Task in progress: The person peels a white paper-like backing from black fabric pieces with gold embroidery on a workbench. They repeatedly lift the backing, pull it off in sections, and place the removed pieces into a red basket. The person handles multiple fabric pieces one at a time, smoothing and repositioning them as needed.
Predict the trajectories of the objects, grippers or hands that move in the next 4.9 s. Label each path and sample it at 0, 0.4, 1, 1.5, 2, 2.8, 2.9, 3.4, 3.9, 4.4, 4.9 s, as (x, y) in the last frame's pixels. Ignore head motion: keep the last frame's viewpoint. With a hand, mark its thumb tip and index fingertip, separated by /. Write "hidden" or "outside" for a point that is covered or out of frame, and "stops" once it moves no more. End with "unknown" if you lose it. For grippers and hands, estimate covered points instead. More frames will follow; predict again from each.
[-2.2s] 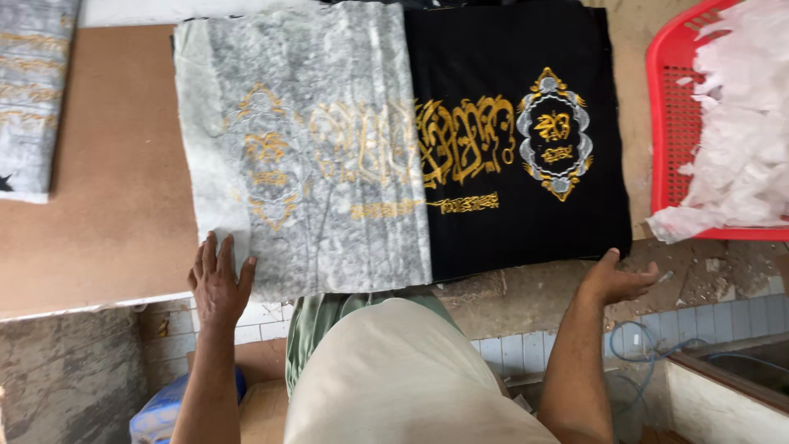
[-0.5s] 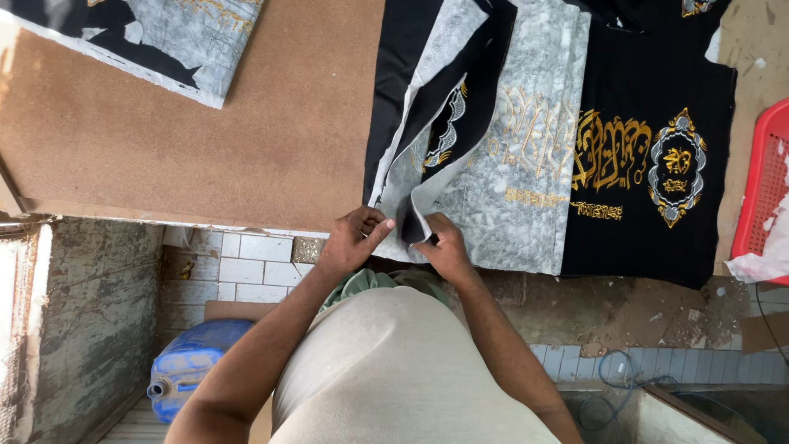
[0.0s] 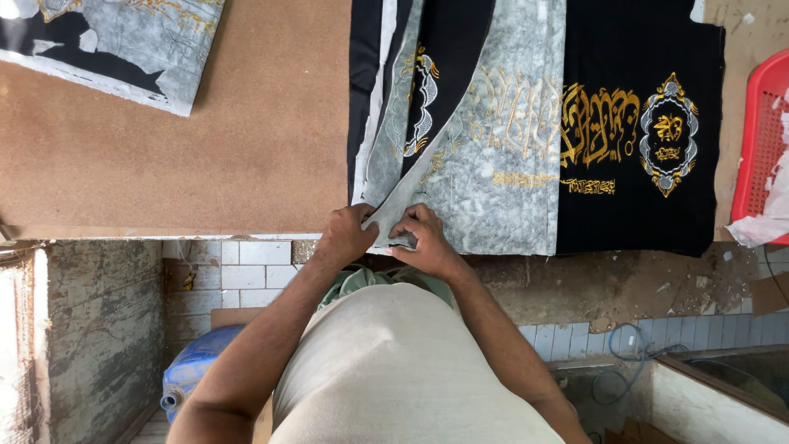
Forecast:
white paper-like backing sheet: (487, 142) (485, 140) (480, 138) (472, 132) (476, 137) (479, 135) (478, 137) (476, 120) stops
small torn white backing scrap: hidden hidden hidden hidden hidden hidden hidden hidden (530, 202) (604, 190) (612, 194)
left hand: (382, 225)/(374, 212) (391, 227)/(367, 240) (372, 220)/(361, 226) (362, 224)/(371, 209) (364, 223)/(370, 201) (403, 200)/(391, 157) (413, 197)/(390, 153) stops
right hand: (392, 253)/(396, 235) (383, 245)/(396, 218) (409, 199)/(414, 197) (397, 219)/(399, 205) (430, 195)/(455, 188) (436, 198)/(480, 168) (424, 195)/(462, 162) (535, 156)/(547, 147) (533, 223)/(546, 213) (520, 211)/(552, 190) (593, 190)/(604, 192)

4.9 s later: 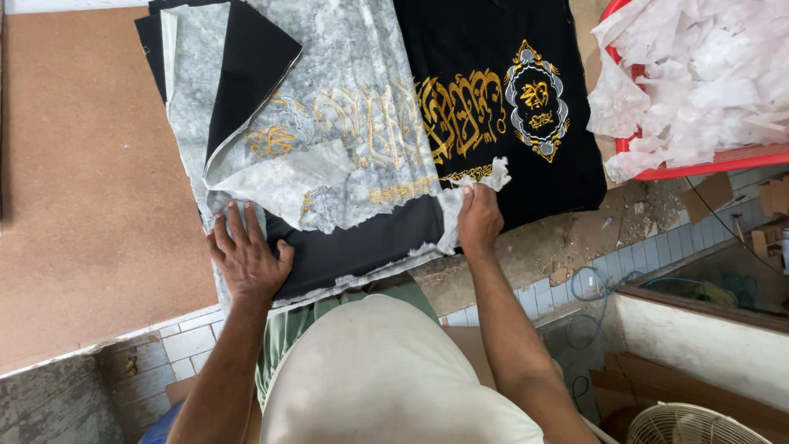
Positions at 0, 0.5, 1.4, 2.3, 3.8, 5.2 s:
black fabric piece with gold embroidery: (339, 142) (339, 145) (340, 161) (330, 164) (334, 159) (338, 146)
small torn white backing scrap: (481, 183) (483, 206) (443, 282) (447, 283) (461, 279) (458, 291)
left hand: (279, 244)/(244, 207) (284, 237)/(244, 206) (290, 241)/(248, 208) (286, 241)/(249, 208) (308, 281)/(294, 237) (310, 280)/(295, 236)
right hand: (463, 183)/(475, 182) (457, 231)/(462, 224) (471, 259)/(470, 258) (427, 282)/(442, 272) (481, 263)/(491, 259) (506, 267)/(494, 270)

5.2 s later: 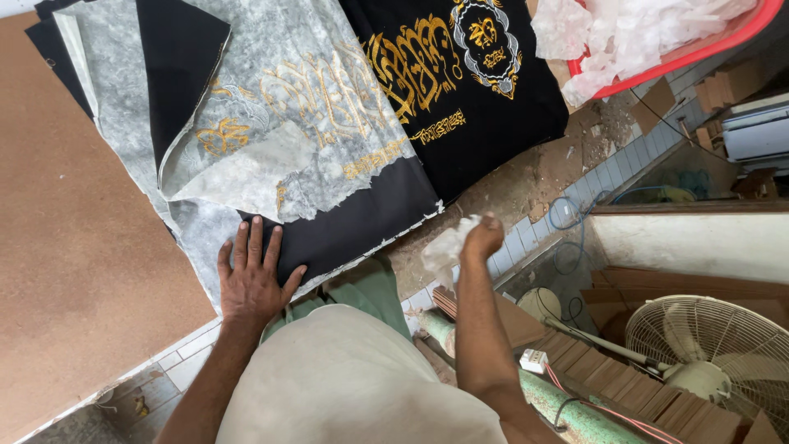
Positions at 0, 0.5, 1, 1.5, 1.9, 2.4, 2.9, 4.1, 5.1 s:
black fabric piece with gold embroidery: (296, 123) (293, 144) (285, 151) (285, 149) (287, 148) (292, 154) (289, 155) (304, 132) (280, 122)
small torn white backing scrap: (450, 244) (434, 253) (371, 276) (372, 278) (373, 280) (374, 282) (372, 273) hidden (433, 240)
left hand: (303, 268)/(276, 228) (277, 277)/(263, 243) (253, 293)/(252, 265) (268, 316)/(254, 263) (268, 311)/(255, 261) (265, 310)/(255, 262) (289, 297)/(255, 258) (308, 275)/(267, 243) (309, 276)/(269, 242)
right hand: (491, 209)/(480, 216) (357, 257)/(379, 264) (292, 288)/(295, 283) (277, 287)/(278, 285) (366, 216)/(369, 215) (273, 311)/(270, 300) (305, 297)/(305, 273) (390, 244)/(405, 244) (460, 197)/(457, 199)

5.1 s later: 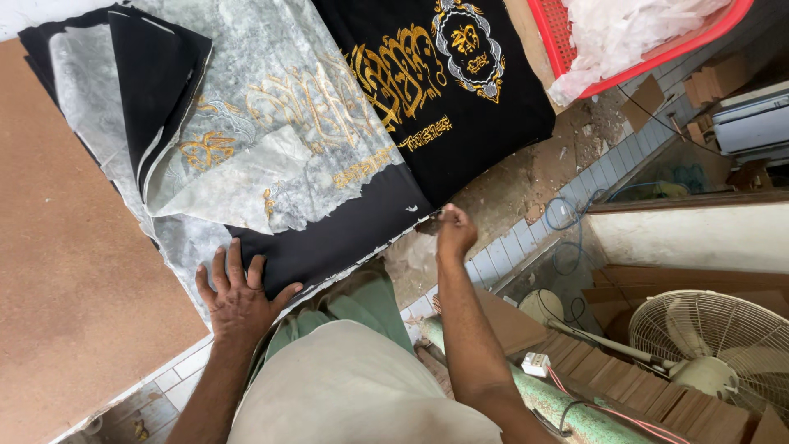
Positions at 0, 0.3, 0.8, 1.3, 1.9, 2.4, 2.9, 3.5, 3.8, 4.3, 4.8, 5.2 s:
black fabric piece with gold embroidery: (265, 136) (279, 134) (286, 116) (276, 129) (282, 137) (249, 137) (236, 122) (225, 105) (224, 104) (231, 109) (241, 115) (232, 107)
white paper-like backing sheet: (271, 123) (271, 123) (271, 123) (271, 123) (274, 116) (273, 108) (294, 102) (243, 82) (260, 88) (259, 80) (245, 74) (298, 47)
small torn white backing scrap: (425, 247) (461, 214) (494, 260) hidden hidden hidden hidden hidden hidden hidden hidden hidden
left hand: (300, 288)/(259, 257) (300, 288)/(258, 258) (271, 269)/(247, 255) (227, 300)/(218, 294) (198, 293)/(190, 294) (214, 248)/(192, 241) (206, 249)/(155, 217) (141, 184)/(91, 157) (139, 184)/(91, 159) (139, 183)/(101, 162) (155, 130)/(138, 117) (118, 111)/(57, 82)
right hand: (450, 203)/(447, 204) (493, 193)/(490, 195) (499, 219)/(493, 221) outside (314, 216)/(293, 192) (176, 225)/(155, 192) (193, 121)/(187, 115) (132, 147)/(131, 97) (163, 45)/(165, 32) (151, 85)/(152, 67) (82, 81)/outside outside

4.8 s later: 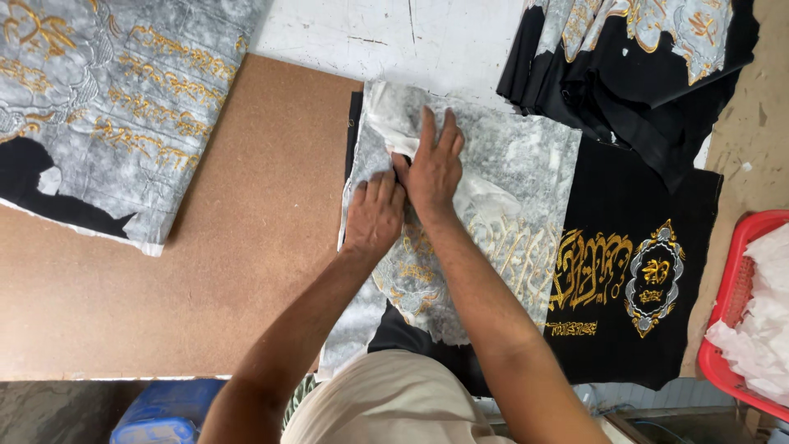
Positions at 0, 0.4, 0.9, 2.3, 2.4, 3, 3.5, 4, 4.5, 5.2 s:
white paper-like backing sheet: (481, 191) (529, 182) (547, 168) (627, 200) (649, 203) (635, 182) (633, 185) (637, 187) (628, 181) (657, 189)
left hand: (399, 201)/(396, 185) (391, 178)/(370, 133) (418, 176)/(393, 132) (423, 173)/(386, 133) (424, 173)/(387, 133) (429, 173)/(387, 134) (428, 174)/(389, 134) (507, 245)/(478, 202) (509, 255)/(488, 210) (509, 255)/(491, 211)
right hand: (390, 150)/(430, 103) (508, 102)/(512, 93) (484, 134)/(535, 126) (562, 177)/(566, 190) (555, 200)/(568, 189) (617, 183)/(629, 191) (581, 195)/(581, 203) (561, 189)/(560, 190) (569, 157)/(573, 163) (582, 164)/(624, 144)

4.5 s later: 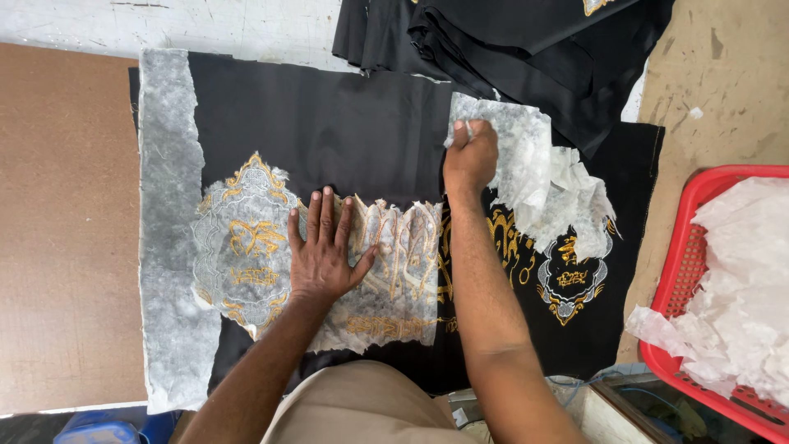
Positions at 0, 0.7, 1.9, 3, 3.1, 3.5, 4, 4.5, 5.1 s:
black fabric piece with gold embroidery: (314, 222) (316, 224) (323, 239) (331, 245) (329, 245) (326, 230) (312, 234) (321, 243) (307, 251)
white paper-like backing sheet: (508, 148) (510, 158) (523, 129) outside outside (687, 328) stops
torn white backing strip: (583, 203) (583, 203) (583, 203) (583, 203) (583, 203) (673, 221) (685, 223) (665, 288) (665, 288)
left hand: (376, 248)/(348, 197) (375, 248)/(349, 198) (374, 251)/(346, 198) (376, 251)/(348, 202) (364, 248)/(341, 202) (273, 266)/(235, 230) (260, 277)/(220, 235) (253, 315)/(215, 273) (277, 365)/(215, 292)
right hand: (457, 121)/(468, 128) (458, 131)/(500, 101) (478, 108)/(486, 77) unknown

